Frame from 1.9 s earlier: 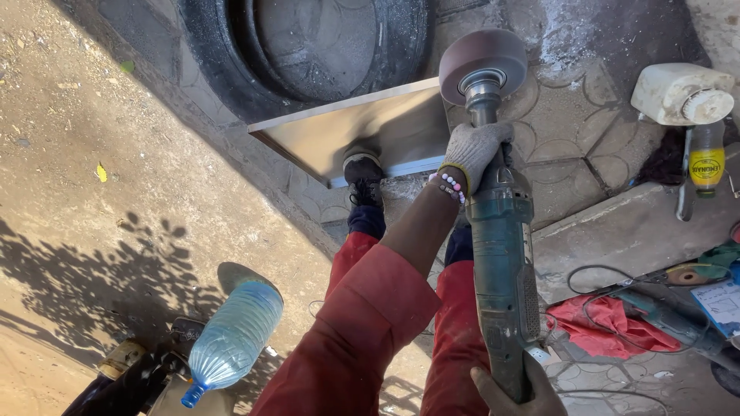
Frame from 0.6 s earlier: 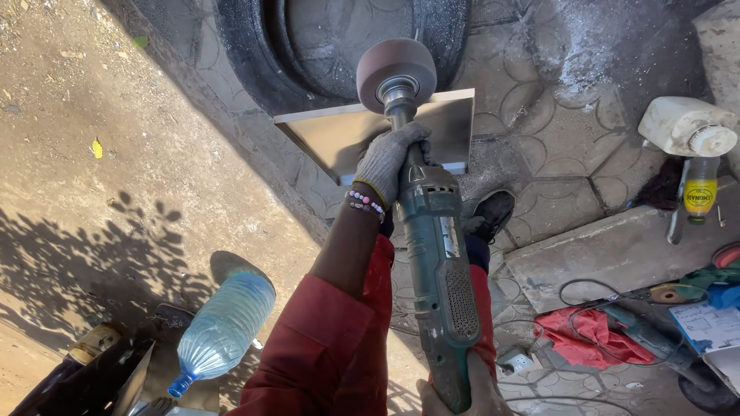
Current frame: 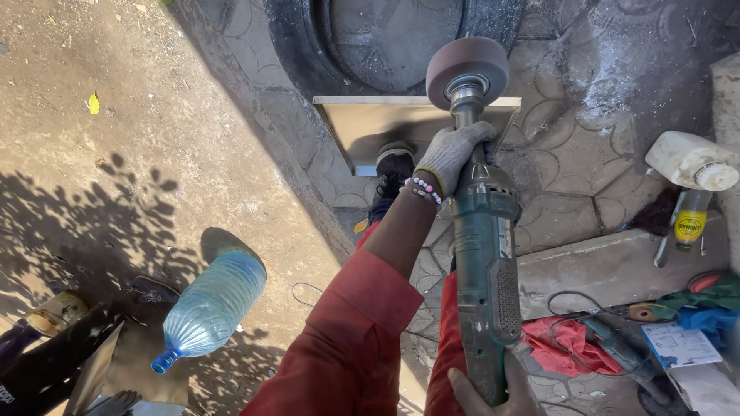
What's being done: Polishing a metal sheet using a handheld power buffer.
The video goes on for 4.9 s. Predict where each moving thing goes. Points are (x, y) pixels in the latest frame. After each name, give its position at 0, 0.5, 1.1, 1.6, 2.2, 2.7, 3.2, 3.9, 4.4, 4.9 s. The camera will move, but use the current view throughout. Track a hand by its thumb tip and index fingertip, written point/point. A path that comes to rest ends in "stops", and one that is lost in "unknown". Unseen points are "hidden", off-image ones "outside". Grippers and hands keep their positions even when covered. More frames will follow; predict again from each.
teal power buffer with round wheel: (486, 217) (429, 207) (395, 202) (356, 198) (327, 192) (418, 206) (318, 198) (423, 209) (353, 198) (447, 203)
left hand: (493, 132)/(490, 138) (430, 129)/(428, 135) (398, 125)/(397, 131) (354, 126)/(352, 133) (327, 122)/(322, 125) (432, 129)/(430, 136) (316, 129)/(317, 135) (439, 137)/(434, 142) (355, 127)/(351, 132) (463, 123)/(460, 133)
right hand: (449, 368)/(482, 355) (412, 364)/(450, 338) (381, 352)/(407, 342) (345, 344)/(378, 326) (318, 335)/(344, 327) (375, 359)/(406, 351) (309, 342)/(335, 329) (375, 366)/(403, 359) (342, 348)/(365, 341) (394, 359)/(422, 352)

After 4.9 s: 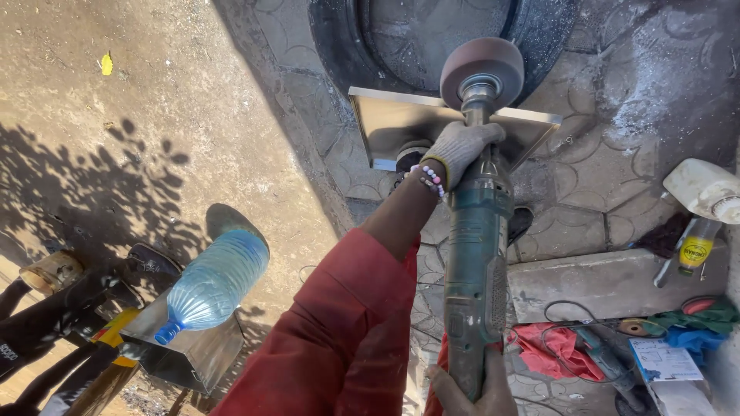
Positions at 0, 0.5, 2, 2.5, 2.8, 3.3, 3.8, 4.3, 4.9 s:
teal power buffer with round wheel: (480, 214) (378, 190) (521, 226) (576, 240) (573, 242) (452, 210) (346, 238) (392, 307) (413, 332)
shiny metal sheet with folded edges: (439, 122) (439, 122) (439, 122) (439, 122) (439, 122) (439, 122) (439, 122) (450, 139) (427, 118)
left hand: (502, 135)/(497, 143) (379, 113)/(374, 115) (539, 152)/(531, 153) (605, 162)/(596, 166) (610, 171)/(598, 174) (457, 129)/(451, 132) (319, 162)/(320, 170) (346, 252)/(348, 254) (367, 291)/(373, 287)
right hand: (415, 361)/(441, 355) (368, 334)/(383, 329) (486, 374)/(505, 354) unknown

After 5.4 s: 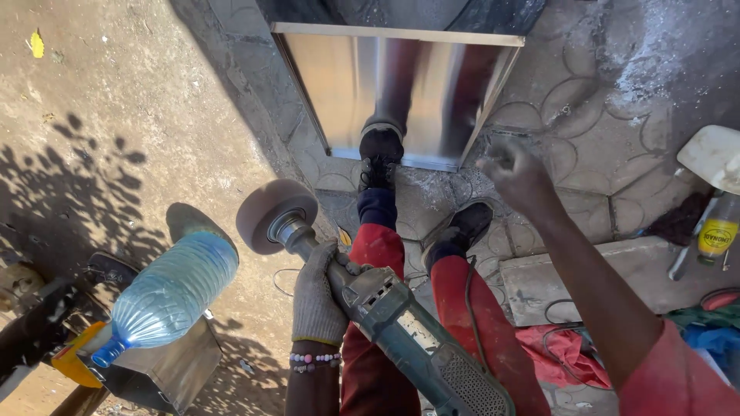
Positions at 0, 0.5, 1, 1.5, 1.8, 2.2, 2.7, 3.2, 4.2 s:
teal power buffer with round wheel: (387, 314) (517, 271) (539, 215) (566, 206) (566, 189) (559, 178) (539, 171) (547, 174) (485, 174)
left hand: (335, 242)/(340, 251) (554, 147)/(526, 155) (561, 121)/(555, 124) (590, 96)/(582, 101) (586, 66)/(578, 75) (574, 49)/(567, 60) (552, 38)/(546, 48) (558, 32)/(552, 46) (491, 42)/(484, 53)
right hand: (483, 162)/(495, 149) outside/(495, 399) (500, 375)/(531, 348) (518, 380)/(559, 352) (515, 393)/(585, 352) (510, 406)/(587, 349) (494, 401)/(571, 348) (513, 409)/(595, 347) (446, 389)/(526, 342)

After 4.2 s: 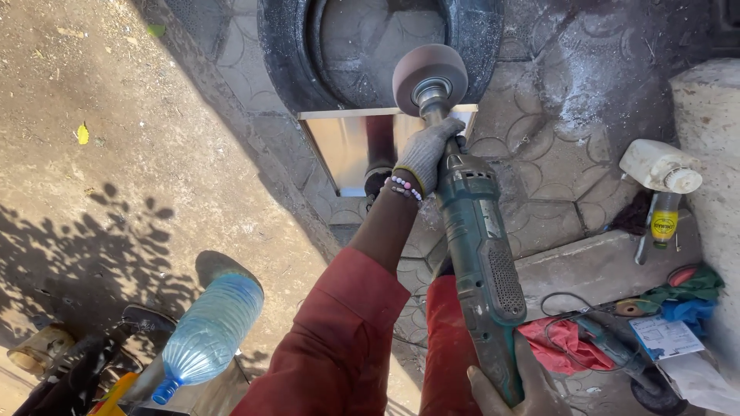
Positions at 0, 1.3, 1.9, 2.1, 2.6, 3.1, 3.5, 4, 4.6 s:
teal power buffer with round wheel: (472, 214) (526, 223) (542, 219) (520, 218) (511, 218) (482, 219) (357, 214) (400, 214) (346, 212)
left hand: (462, 124)/(459, 129) (516, 136)/(511, 141) (537, 137)/(531, 143) (512, 133)/(507, 139) (500, 135)/(493, 140) (473, 136)/(469, 142) (342, 138)/(341, 145) (386, 134)/(383, 137) (329, 138)/(326, 143)
right hand: (468, 369)/(519, 329) (525, 377)/(564, 337) (538, 414)/(537, 385) (519, 376)/(557, 337) (519, 374)/(557, 337) (483, 376)/(527, 332) (379, 362)/(408, 313) (410, 365)/(443, 317) (365, 359)/(397, 310)

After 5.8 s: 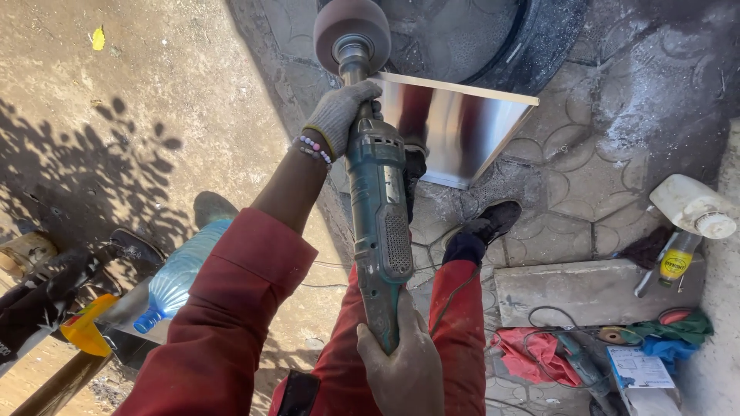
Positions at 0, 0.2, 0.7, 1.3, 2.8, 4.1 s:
teal power buffer with round wheel: (377, 173) (360, 171) (492, 205) (408, 188) (529, 214) (557, 217)
left hand: (380, 88)/(377, 92) (360, 87)/(356, 92) (508, 119)/(496, 114) (415, 106)/(407, 113) (545, 129)/(538, 134) (594, 135)/(568, 143)
right hand: (364, 327)/(401, 285) (354, 322)/(392, 282) (442, 362)/(448, 333) (391, 352)/(427, 310) (485, 403)/(478, 382) (481, 397)/(483, 377)

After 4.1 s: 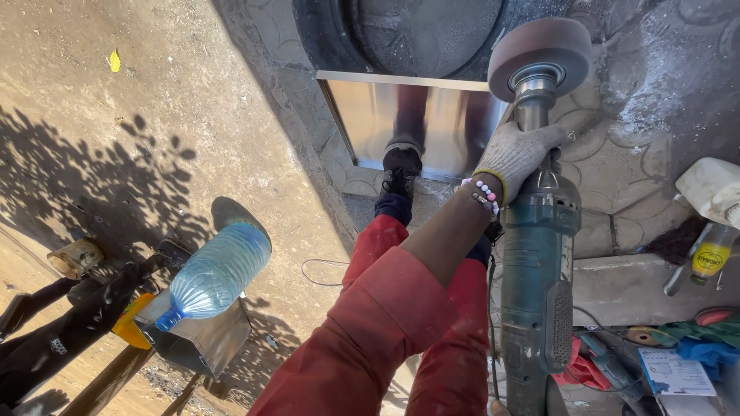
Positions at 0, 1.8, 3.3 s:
teal power buffer with round wheel: (540, 222) (398, 322) (541, 258)
left hand: (575, 135)/(554, 142) (352, 278)/(356, 290) (559, 187)/(556, 189)
right hand: (466, 406)/(467, 387) (428, 62)/(439, 56) (492, 391)/(538, 369)

